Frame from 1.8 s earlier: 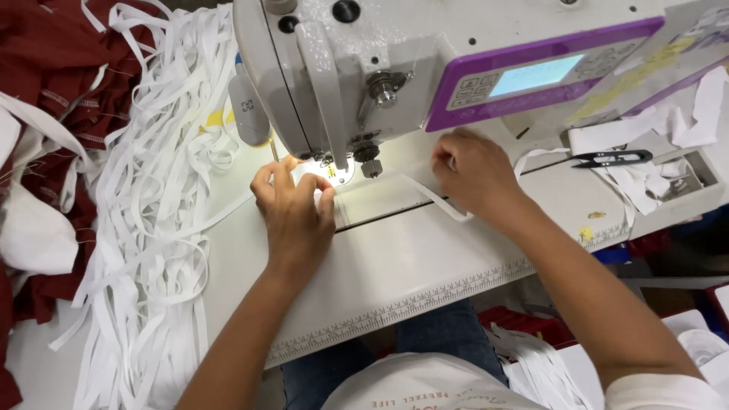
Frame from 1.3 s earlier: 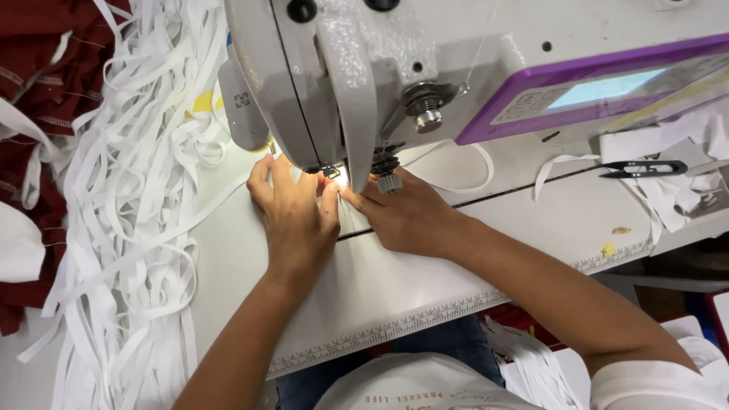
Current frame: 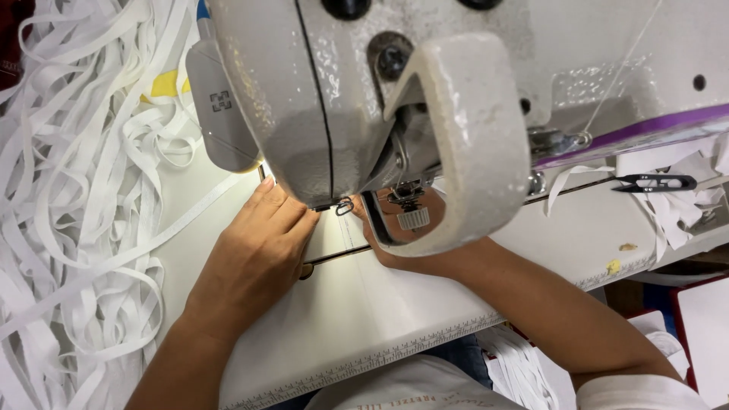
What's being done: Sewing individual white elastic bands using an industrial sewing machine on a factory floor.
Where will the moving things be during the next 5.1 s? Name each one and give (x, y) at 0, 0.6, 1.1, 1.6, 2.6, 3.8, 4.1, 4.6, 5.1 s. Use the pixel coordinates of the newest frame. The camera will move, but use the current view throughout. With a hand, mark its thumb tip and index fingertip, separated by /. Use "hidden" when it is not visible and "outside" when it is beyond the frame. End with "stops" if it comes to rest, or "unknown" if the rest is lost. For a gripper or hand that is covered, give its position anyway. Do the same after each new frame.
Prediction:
white elastic band: (232, 180) (236, 181) (229, 183) (233, 183) (265, 167) (271, 153) (284, 166) outside outside
left hand: (285, 219)/(306, 231) (279, 240)/(315, 220) (292, 251)/(306, 227) (275, 239)/(291, 238) (298, 207)/(325, 200) (261, 166)/(256, 171) (163, 242)/(171, 258) unknown
right hand: (388, 191)/(376, 187) (394, 196)/(372, 192) (386, 226)/(395, 230) (378, 212)/(398, 226) (376, 229)/(352, 213) (388, 166)/(390, 154) (505, 144)/(489, 133) outside outside

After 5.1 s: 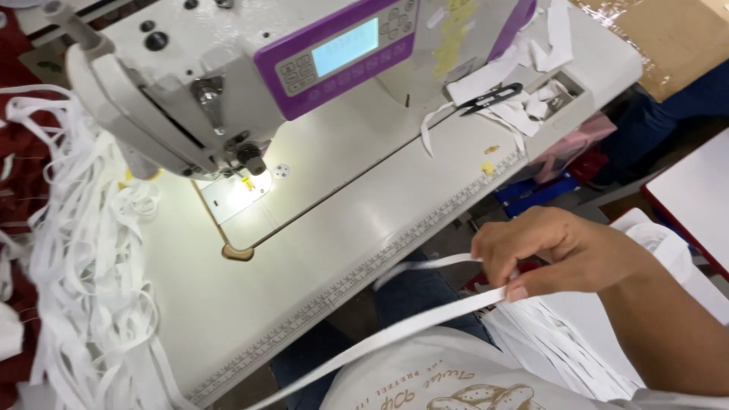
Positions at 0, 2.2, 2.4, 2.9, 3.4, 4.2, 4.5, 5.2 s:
white elastic band: hidden hidden hidden hidden outside (234, 183) (225, 186) (193, 204)

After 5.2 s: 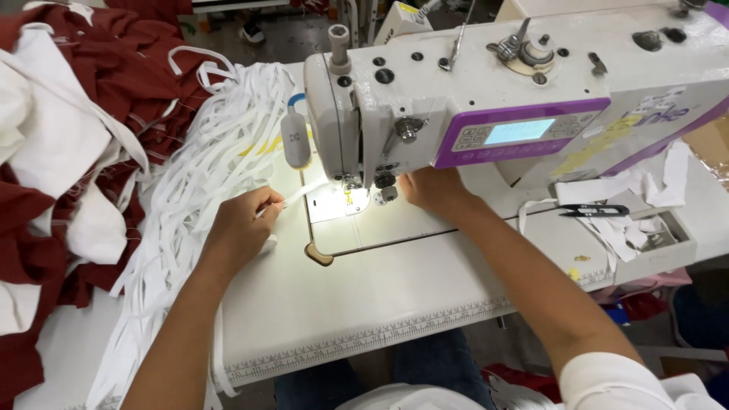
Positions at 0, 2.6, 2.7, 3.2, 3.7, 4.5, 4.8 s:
white elastic band: (298, 195) (319, 198) (322, 196) (406, 193) stops
black thread snips: (593, 211) (593, 211) (593, 211) (593, 211) (593, 211) (605, 219) (498, 306)
left hand: (274, 210)/(285, 214) (63, 335)/(70, 308) (179, 319)/(170, 285) (379, 322)/(390, 258) (401, 296)/(397, 299) (427, 288)/(430, 295) (445, 306)/(448, 308)
right hand: (411, 179)/(419, 194) (634, 247)/(631, 234) (577, 246)/(577, 228) (393, 300)/(391, 302) (419, 288)/(416, 286) (618, 232)/(605, 226) (476, 321)/(488, 323)

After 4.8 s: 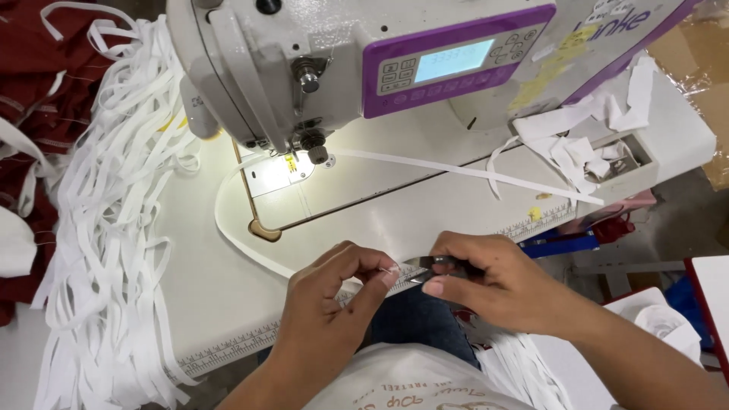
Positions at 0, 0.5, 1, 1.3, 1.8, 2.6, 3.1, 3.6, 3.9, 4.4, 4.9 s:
black thread snips: (442, 268) (427, 284) (557, 203) (579, 151) (563, 152) (560, 148) (590, 148) (438, 287) (444, 297) (569, 153) (553, 148)
left hand: (389, 274)/(393, 275) (390, 295)/(395, 295) (397, 279)/(406, 276) (388, 270)/(392, 274) (342, 279)/(367, 257) (379, 257)/(382, 255) (376, 259)/(380, 263) (402, 288)/(409, 291) (415, 301)/(417, 307) (393, 272)/(402, 269) (358, 272)/(363, 267)
right hand: (427, 283)/(441, 282) (414, 296)/(457, 299) (530, 199)/(537, 209) (501, 182)/(509, 157) (391, 265)/(386, 265) (552, 152)/(551, 145) (571, 154)/(591, 146) (413, 298)/(440, 308) (425, 305)/(454, 321) (545, 156)/(559, 156) (375, 265)/(374, 274)

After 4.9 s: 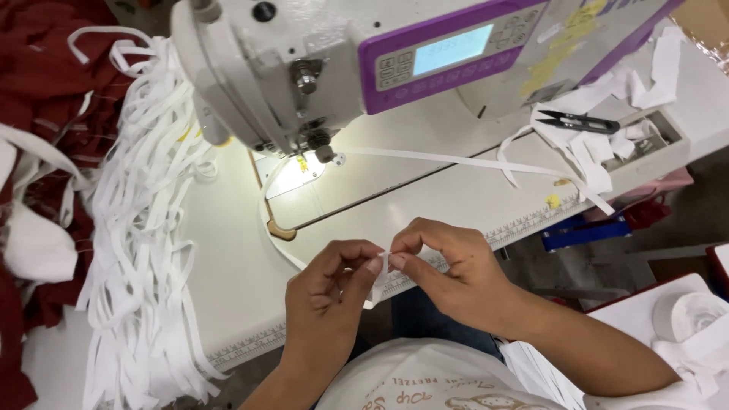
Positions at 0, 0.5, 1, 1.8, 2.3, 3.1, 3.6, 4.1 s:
left hand: (377, 262)/(381, 256) (332, 267)/(335, 260) (331, 284)/(331, 277) (320, 290)/(325, 282) (322, 292)/(325, 281) (318, 295)/(319, 286) (321, 300)/(324, 298) (312, 310)/(322, 303)
right hand: (394, 254)/(393, 263) (569, 150)/(570, 172) (345, 278)/(339, 276) (343, 281)/(334, 279) (334, 281)/(339, 290) (331, 287)/(334, 294) (325, 297)/(328, 302) (333, 327)/(333, 322)

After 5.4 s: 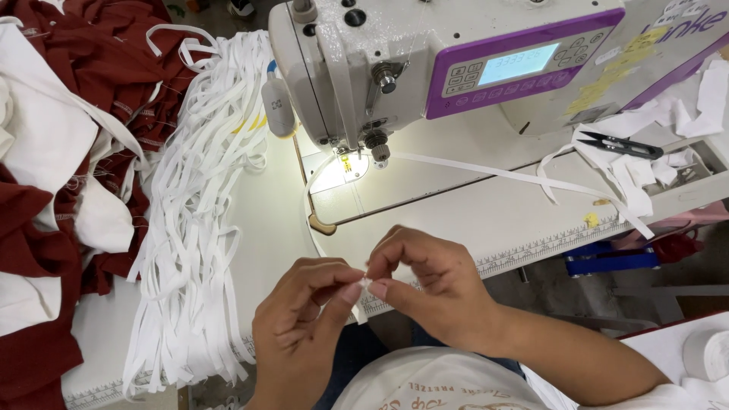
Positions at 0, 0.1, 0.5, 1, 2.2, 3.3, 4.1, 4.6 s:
left hand: (352, 286)/(359, 279) (351, 285)/(356, 277) (354, 289)/(347, 275) (353, 293)/(336, 274) (343, 288)/(347, 285) (332, 281)/(334, 284) (344, 298)/(345, 298) (341, 265)/(346, 267)
right hand: (373, 281)/(375, 281) (374, 284)/(373, 276) (369, 277)/(368, 278) (374, 301)/(364, 296) (356, 286)/(364, 294) (347, 282)/(349, 277) (362, 279)/(348, 279) (356, 261)/(362, 268)

